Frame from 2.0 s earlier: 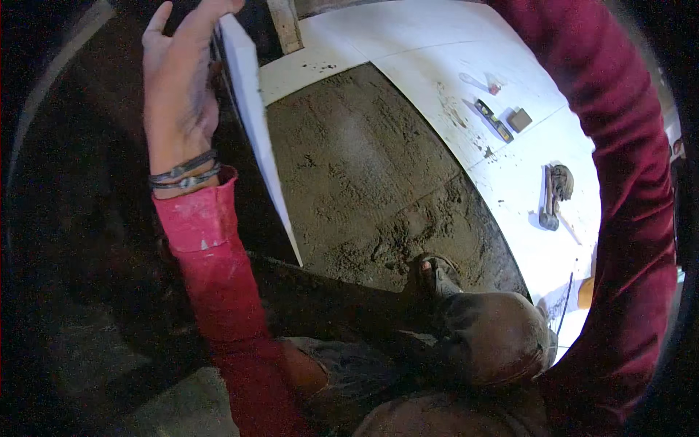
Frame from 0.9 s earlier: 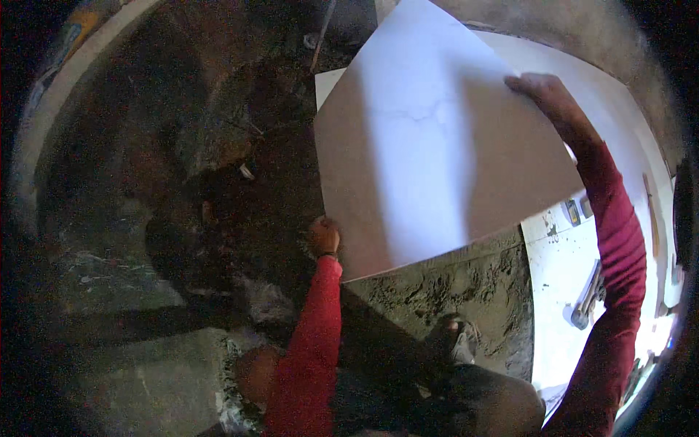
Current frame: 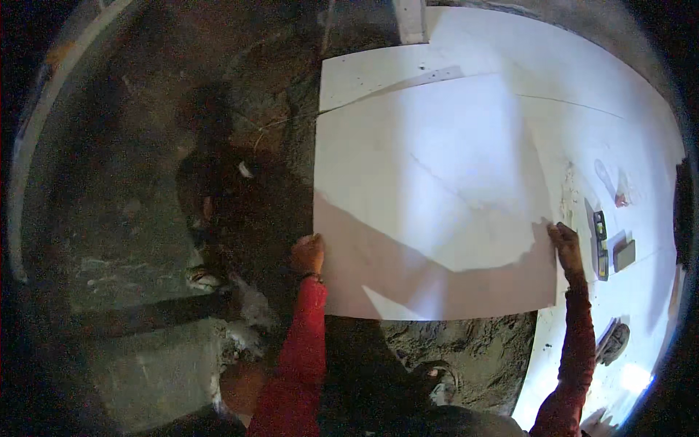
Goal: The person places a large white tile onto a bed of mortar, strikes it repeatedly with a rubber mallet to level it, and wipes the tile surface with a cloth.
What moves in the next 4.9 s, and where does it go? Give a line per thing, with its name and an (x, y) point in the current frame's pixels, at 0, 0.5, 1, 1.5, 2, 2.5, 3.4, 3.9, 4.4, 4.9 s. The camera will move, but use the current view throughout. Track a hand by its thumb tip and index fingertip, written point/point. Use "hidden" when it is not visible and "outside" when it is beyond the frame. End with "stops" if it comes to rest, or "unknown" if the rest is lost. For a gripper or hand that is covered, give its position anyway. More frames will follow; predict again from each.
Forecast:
rubber mallet with wooden handle: (590, 367) (590, 367) (590, 367) (590, 367) (590, 367) (590, 367) (545, 269) (513, 214) (510, 230) (524, 168)
left hand: (317, 238)/(311, 238) (317, 237)/(310, 238) (310, 235)/(305, 239) (309, 230)/(305, 239) (319, 223)/(304, 224) (402, 249)/(392, 222) (465, 268)/(456, 229) (396, 319)/(401, 284) (399, 315)/(403, 282) (461, 308)/(470, 263)
right hand: (550, 227)/(548, 235) (537, 239)/(537, 240) (492, 294)/(499, 286) (490, 283)/(502, 269) (478, 256)/(498, 234) (535, 288)/(543, 282) (555, 301)/(552, 288) (516, 249)/(515, 246) (506, 258)/(513, 257) (510, 211)/(515, 215)

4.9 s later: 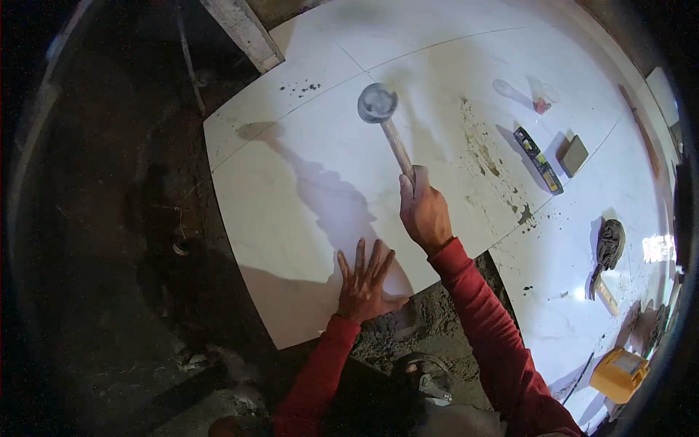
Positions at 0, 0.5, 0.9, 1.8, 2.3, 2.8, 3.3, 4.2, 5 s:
rubber mallet with wooden handle: (390, 131) (370, 125) (366, 102) (383, 139) (391, 124) (357, 105) (368, 101) (420, 172) (416, 189)
left hand: (406, 296)/(392, 250) (407, 299)/(393, 247) (405, 300)/(392, 246) (399, 297)/(391, 245) (426, 286)/(408, 236) (432, 271)/(419, 227) (428, 251)/(413, 211) (479, 266)/(487, 234) (476, 270)/(486, 241)
right hand: (403, 181)/(413, 182) (385, 171)/(398, 171) (375, 149)/(387, 151) (390, 186)/(402, 186) (386, 164)/(397, 163) (374, 161)/(377, 129) (387, 160)/(387, 140) (419, 221)/(423, 187) (443, 242)/(457, 215)

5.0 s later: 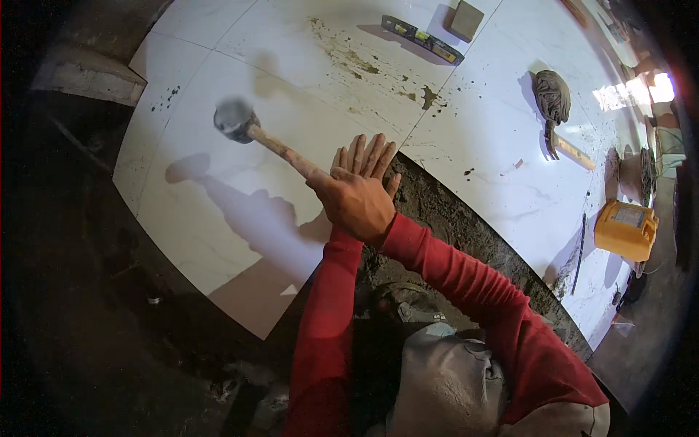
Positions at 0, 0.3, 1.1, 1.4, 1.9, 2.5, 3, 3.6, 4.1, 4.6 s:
rubber mallet with wooden handle: (262, 138) (255, 130) (321, 212) (320, 217) (322, 242) (336, 224) (305, 167) (310, 163) (280, 157) (218, 156)
left hand: (397, 180)/(392, 146) (316, 192)/(302, 164) (277, 204)/(255, 179) (278, 205)/(254, 179) (269, 201)/(252, 179) (269, 204)/(252, 181) (265, 193)/(243, 172) (178, 165)/(160, 162) (160, 171)/(144, 173) (158, 174)/(145, 176)
right hand: (336, 170)/(331, 137) (325, 194)/(332, 170) (365, 248)/(374, 236) (363, 252)/(373, 238) (369, 253)/(373, 236) (372, 245)/(384, 231) (335, 205)/(347, 191) (340, 195)/(345, 189) (308, 205)/(318, 194) (261, 187)/(263, 174)

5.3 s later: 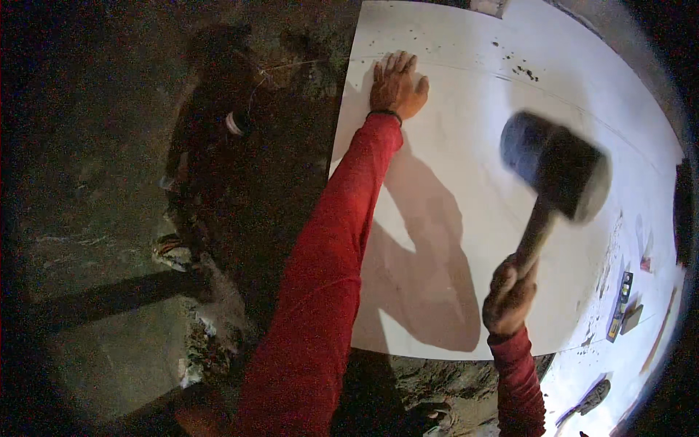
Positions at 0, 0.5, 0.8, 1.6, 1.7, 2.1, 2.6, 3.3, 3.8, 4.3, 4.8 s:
rubber mallet with wooden handle: (544, 208) (476, 226) (459, 286) (421, 307) (406, 292) (385, 338) (355, 326) (469, 277) (481, 299) (514, 267) (534, 239)
left hand: (426, 77)/(415, 54) (424, 80)/(414, 55) (426, 78)/(416, 55) (407, 78)/(389, 55) (405, 78)/(385, 55) (400, 78)/(374, 54) (387, 82)/(360, 58) (503, 112)/(492, 75) (523, 115)/(514, 80) stops
right hand: (497, 260)/(506, 257) (463, 293)/(475, 280) (447, 325)/(459, 311) (433, 346)/(446, 333) (429, 348)/(441, 337) (419, 365)/(429, 349) (416, 368)/(433, 353) (470, 337)/(486, 329) (492, 330)/(507, 323) (516, 303)/(529, 302) (529, 298)/(540, 297)

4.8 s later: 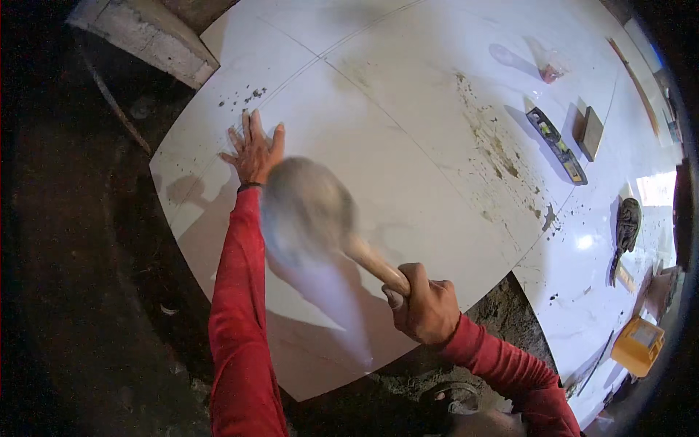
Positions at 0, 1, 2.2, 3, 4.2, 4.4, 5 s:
rubber mallet with wooden handle: (344, 240) (289, 193) (313, 178) (373, 191) (371, 282) (405, 266) (419, 262)
left hand: (284, 128)/(256, 112) (260, 125)/(239, 112) (273, 135)/(253, 113) (326, 81)/(311, 62) (289, 170)/(265, 145) (298, 213)/(269, 188) (368, 313)/(335, 291)
right hand: (389, 285)/(405, 272) (354, 256)/(371, 247) (375, 251)/(391, 241) (411, 272)/(425, 258) (431, 333)/(448, 322) (440, 327)/(455, 319) (452, 325)/(463, 313)

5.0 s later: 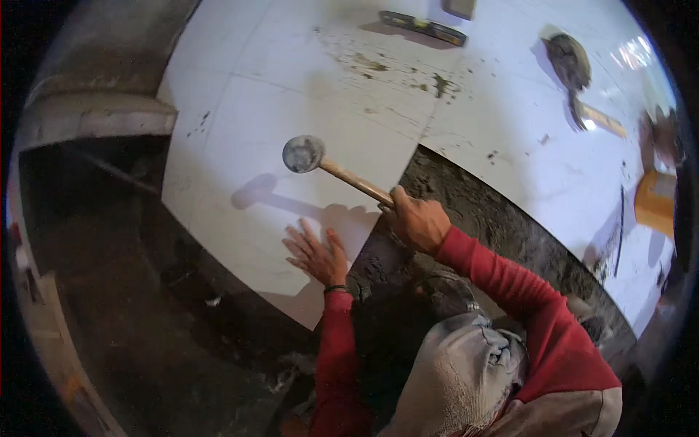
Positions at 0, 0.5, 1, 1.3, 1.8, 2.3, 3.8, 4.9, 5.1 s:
rubber mallet with wooden handle: (330, 167) (372, 170) (407, 170) (401, 161) (366, 212) (323, 147) (236, 167) (236, 242) (309, 223)
left hand: (329, 229)/(299, 220) (314, 272)/(303, 266) (301, 285)/(287, 270) (296, 214)/(266, 205) (230, 203)/(208, 212) (257, 225)/(233, 231) unknown
right hand: (390, 212)/(397, 199) (402, 207)/(411, 201) (439, 199)/(433, 194) (435, 193)/(439, 182) (401, 232)/(402, 223) (347, 171)/(356, 169) (255, 204)/(261, 190) (306, 256)/(305, 234) (337, 249)/(340, 234)

